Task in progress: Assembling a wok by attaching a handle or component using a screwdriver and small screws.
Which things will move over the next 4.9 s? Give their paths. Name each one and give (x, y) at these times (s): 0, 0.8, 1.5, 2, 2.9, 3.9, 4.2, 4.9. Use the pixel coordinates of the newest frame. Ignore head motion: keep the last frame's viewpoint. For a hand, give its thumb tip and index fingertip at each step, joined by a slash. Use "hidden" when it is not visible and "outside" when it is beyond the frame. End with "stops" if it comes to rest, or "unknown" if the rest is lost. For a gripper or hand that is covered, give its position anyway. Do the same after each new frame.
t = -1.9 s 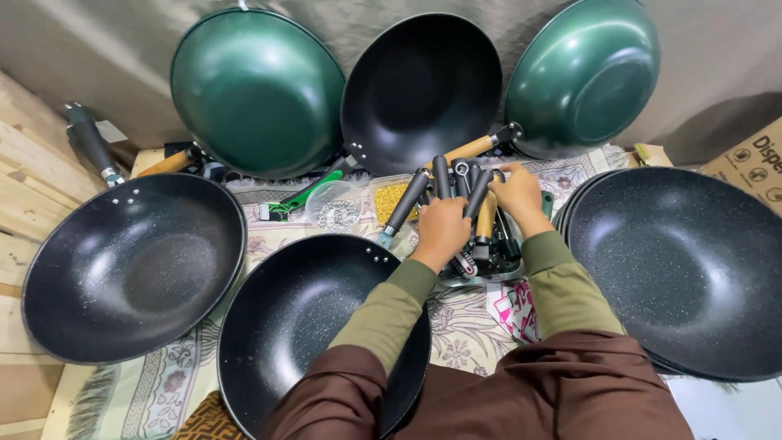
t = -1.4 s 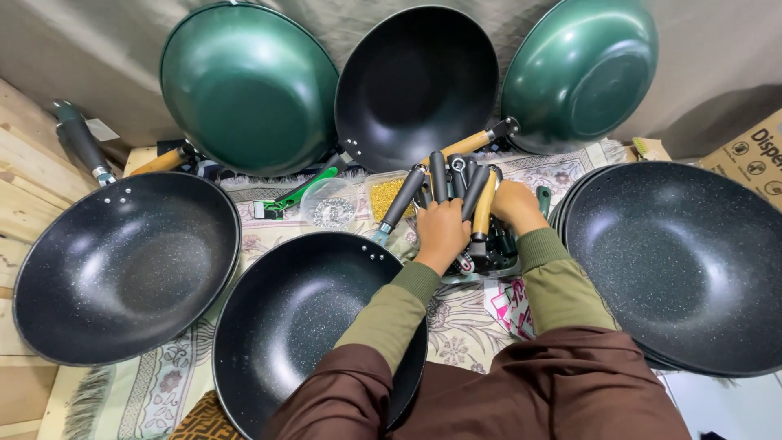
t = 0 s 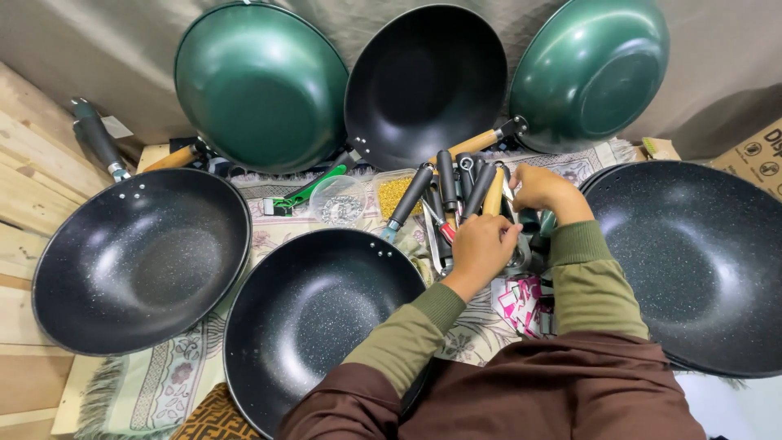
green handle end cap with long eye bolt: hidden hidden (453, 200) (381, 254) (364, 253) (381, 261) (377, 257) (373, 246)
left hand: (520, 231)/(509, 236) (519, 219)/(529, 229) (453, 212)/(463, 208) (394, 267)/(387, 237) (383, 265)/(371, 234) (392, 270)/(381, 235) (386, 265)/(372, 244) (365, 250)/(363, 247)
right hand: (517, 211)/(515, 191) (509, 203)/(513, 185) (449, 173)/(458, 155) (374, 232)/(392, 175) (363, 247)/(358, 233) (375, 219)/(367, 214) (378, 240)/(381, 240) (369, 223)/(356, 218)

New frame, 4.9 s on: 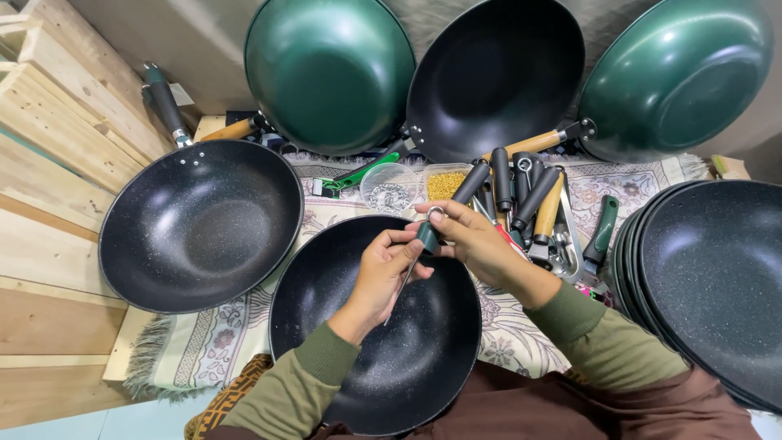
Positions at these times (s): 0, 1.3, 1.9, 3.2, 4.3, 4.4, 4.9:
black speckled wok with dark handle: (376, 326) (376, 326) (372, 319) (356, 334) stops
green handle end cap with long eye bolt: (428, 237) (542, 148) (558, 152) (534, 155) (501, 170) (495, 172) (482, 178)
left hand: (419, 240)/(414, 237) (437, 235)/(429, 228) (470, 210)/(445, 199) (458, 238)/(438, 235) (457, 236)/(437, 233) stops
right hand: (430, 214)/(415, 207) (575, 122)/(544, 128) (590, 136)/(565, 137) (564, 137)/(542, 139) (516, 143)/(497, 151) (508, 145)/(491, 154) (489, 154)/(481, 157)

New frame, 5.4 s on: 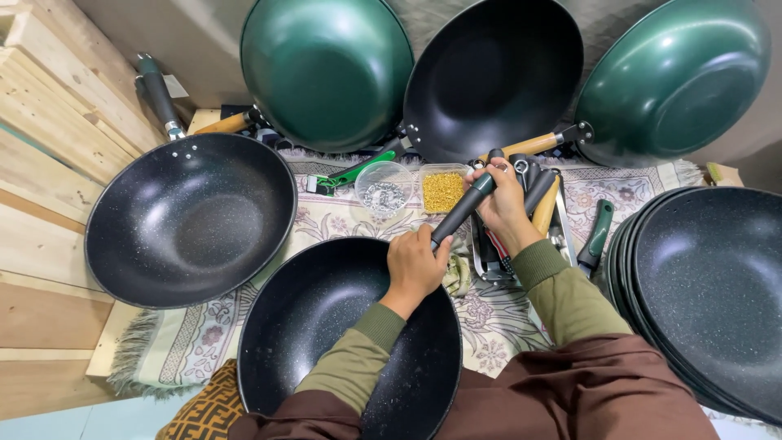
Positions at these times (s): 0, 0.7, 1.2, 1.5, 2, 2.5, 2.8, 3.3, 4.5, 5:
right hand: (490, 164)/(493, 161) (516, 163)/(491, 147) (493, 162)/(488, 163) (487, 168)/(493, 156) (509, 164)/(488, 152) (507, 161)/(488, 154) (501, 167)/(483, 152) (507, 163)/(485, 152) (499, 167)/(482, 152) (493, 161)/(481, 155)

